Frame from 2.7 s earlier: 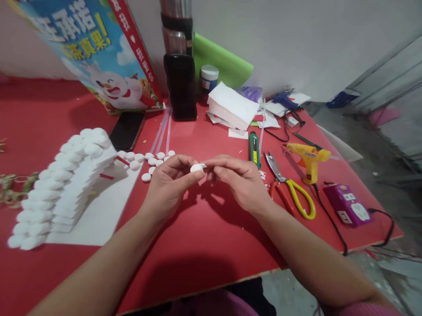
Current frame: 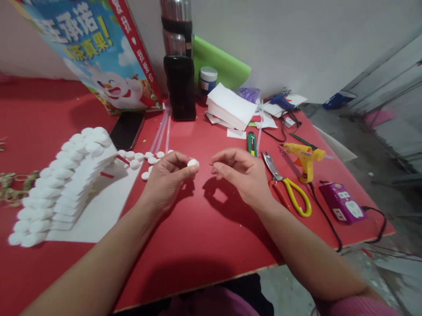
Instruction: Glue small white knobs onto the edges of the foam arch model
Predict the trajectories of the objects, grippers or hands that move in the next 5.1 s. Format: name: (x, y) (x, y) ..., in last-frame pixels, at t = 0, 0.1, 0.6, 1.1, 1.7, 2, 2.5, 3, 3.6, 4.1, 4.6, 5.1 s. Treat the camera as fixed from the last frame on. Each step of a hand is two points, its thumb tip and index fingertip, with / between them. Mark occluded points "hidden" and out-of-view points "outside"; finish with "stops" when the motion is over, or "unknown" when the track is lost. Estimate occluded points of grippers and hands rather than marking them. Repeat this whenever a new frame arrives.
small white knob: (193, 164) (196, 166) (203, 171) (206, 166) (200, 167) (202, 169) (202, 172) (203, 174) (204, 173) (207, 174) (204, 170) (200, 168)
yellow hot glue gun: (305, 156) (305, 156) (305, 156) (305, 156) (305, 156) (305, 156) (305, 156) (305, 156) (305, 156) (305, 156) (311, 161) (241, 179)
left hand: (201, 166)/(189, 164) (203, 167)/(193, 169) (207, 176)/(201, 165) (207, 173)/(209, 160) (207, 168)/(207, 161) (208, 170)/(205, 166) (210, 172)/(200, 173) (211, 177)/(202, 175) (207, 174)/(201, 174) (211, 176)/(203, 173) (208, 171)/(201, 171) (206, 169)/(197, 169)
right hand: (214, 166)/(214, 165) (214, 163)/(220, 164) (212, 160)/(219, 172) (201, 171)/(207, 173) (200, 174)/(207, 169) (206, 169)/(206, 173) (205, 173)/(202, 174) (208, 174)/(207, 177) (238, 158)/(243, 173) (299, 169)/(306, 170) (285, 166)/(286, 172) (227, 188)/(236, 202)

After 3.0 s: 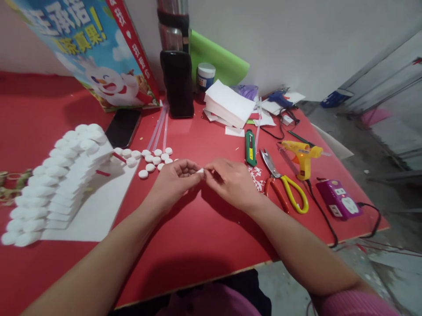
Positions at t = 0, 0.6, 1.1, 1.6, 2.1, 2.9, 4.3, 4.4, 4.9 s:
small white knob: (200, 172) (201, 171) (204, 172) (201, 168) (197, 166) stops
yellow hot glue gun: (303, 153) (303, 153) (303, 153) (308, 158) (238, 176) stops
left hand: (208, 174)/(200, 173) (205, 171)/(199, 172) (209, 173)/(201, 171) (205, 169)/(198, 169) (204, 166)/(194, 167) (205, 167)/(195, 168) (200, 166)/(194, 165) (199, 165)/(194, 165) (202, 168)/(196, 166)
right hand: (206, 172)/(205, 175) (235, 156)/(241, 170) (296, 167)/(303, 168) (283, 163)/(283, 169) (225, 185)/(234, 199) (223, 184)/(235, 201) stops

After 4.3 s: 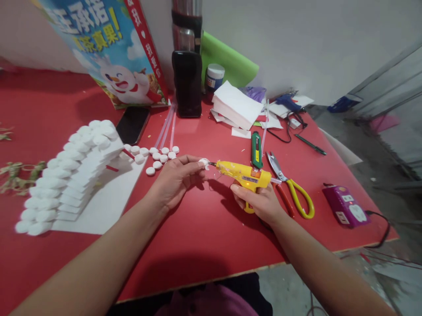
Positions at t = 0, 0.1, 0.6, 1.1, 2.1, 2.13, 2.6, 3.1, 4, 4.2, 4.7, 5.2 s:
small white knob: (204, 163) (204, 162) (205, 165) (205, 163) (205, 164) (206, 164) (209, 169) (211, 169) (209, 165) (210, 168) (209, 168) (207, 165)
yellow hot glue gun: (247, 177) (248, 176) (247, 178) (248, 177) (308, 160) (311, 159) (306, 161) (310, 162) stops
left hand: (208, 165)/(201, 164) (207, 165)/(201, 164) (210, 167)/(203, 165) (208, 166)/(202, 165) (202, 166)/(199, 165) (203, 167)/(199, 165) (209, 172)/(206, 166) (212, 173)/(208, 168) (207, 167)/(203, 166) (207, 168)/(204, 167) (209, 169)/(206, 168) (207, 167)/(205, 162)
right hand: (229, 185)/(241, 203) (230, 185)/(241, 203) (231, 185)/(241, 204) (230, 185)/(242, 205) (285, 164)/(285, 169) (289, 162)/(290, 167) (290, 166)/(300, 171) (322, 174)/(314, 144) (222, 164)/(201, 158) (215, 174)/(201, 160) (219, 178)/(208, 155) (207, 180)/(200, 160)

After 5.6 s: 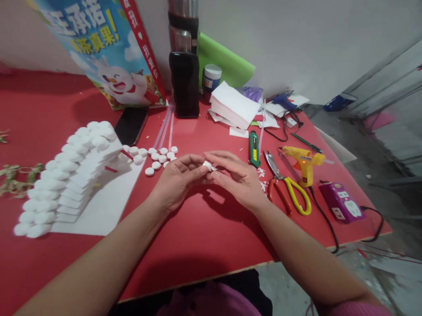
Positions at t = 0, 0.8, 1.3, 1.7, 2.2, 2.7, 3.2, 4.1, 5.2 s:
small white knob: (208, 166) (211, 167) (210, 162) (208, 162) (210, 163) (214, 166) (216, 166) (216, 172) (215, 168)
scissors with red and yellow handles: (282, 181) (282, 181) (280, 180) (287, 188) (266, 194) (239, 187) (238, 188) (256, 187) (245, 190)
right hand: (212, 175)/(205, 157) (216, 161)/(218, 169) (284, 194)/(287, 180) (290, 198)/(290, 180) (253, 205)/(259, 184) (226, 209)/(234, 183) (223, 205)/(232, 185) (241, 193)/(246, 185) (231, 203)/(239, 181)

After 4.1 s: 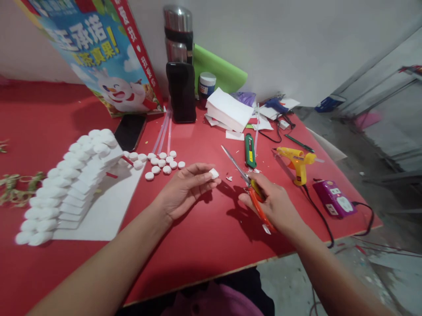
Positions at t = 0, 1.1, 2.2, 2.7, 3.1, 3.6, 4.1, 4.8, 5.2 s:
scissors with red and yellow handles: (252, 187) (242, 190) (252, 182) (241, 189) (235, 189) (236, 190) (252, 185) (240, 191) (239, 191)
right hand: (238, 194)/(243, 185) (230, 203)/(236, 182) (237, 188)/(244, 176) (226, 203)/(234, 178) (220, 202)/(230, 180) (226, 200)/(232, 182) (236, 194)/(242, 177) (226, 203)/(233, 180) (228, 201)/(235, 180)

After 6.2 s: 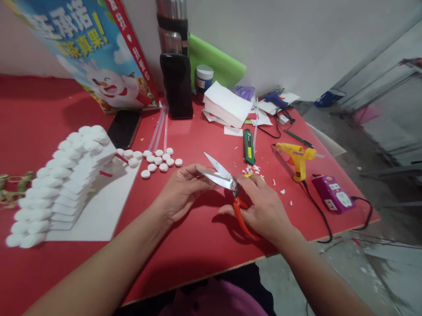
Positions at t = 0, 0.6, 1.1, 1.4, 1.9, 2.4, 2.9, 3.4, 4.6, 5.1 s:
small white knob: (217, 175) (215, 176) (209, 173) (211, 172) (214, 174) (215, 174) (215, 174) (209, 171) (233, 183) hidden
scissors with red and yellow handles: (237, 190) (243, 191) (259, 180) (252, 187) (240, 189) (239, 188) (249, 186) (253, 186) (286, 179) (297, 190)
left hand: (220, 183)/(213, 173) (217, 177)/(211, 173) (212, 171)/(217, 173) (213, 172)/(214, 170) (215, 180)/(212, 171) (220, 178)/(215, 172) (219, 177)/(214, 172) (211, 171)/(210, 171) (243, 185)/(237, 184) (204, 155)/(204, 156)
right hand: (221, 202)/(232, 182) (233, 194)/(238, 183) (243, 188)/(250, 176) (233, 202)/(242, 178) (224, 204)/(234, 181) (227, 199)/(234, 179) (233, 195)/(238, 181) (234, 193)/(239, 179) (278, 185)/(276, 202) (291, 193)/(269, 195)

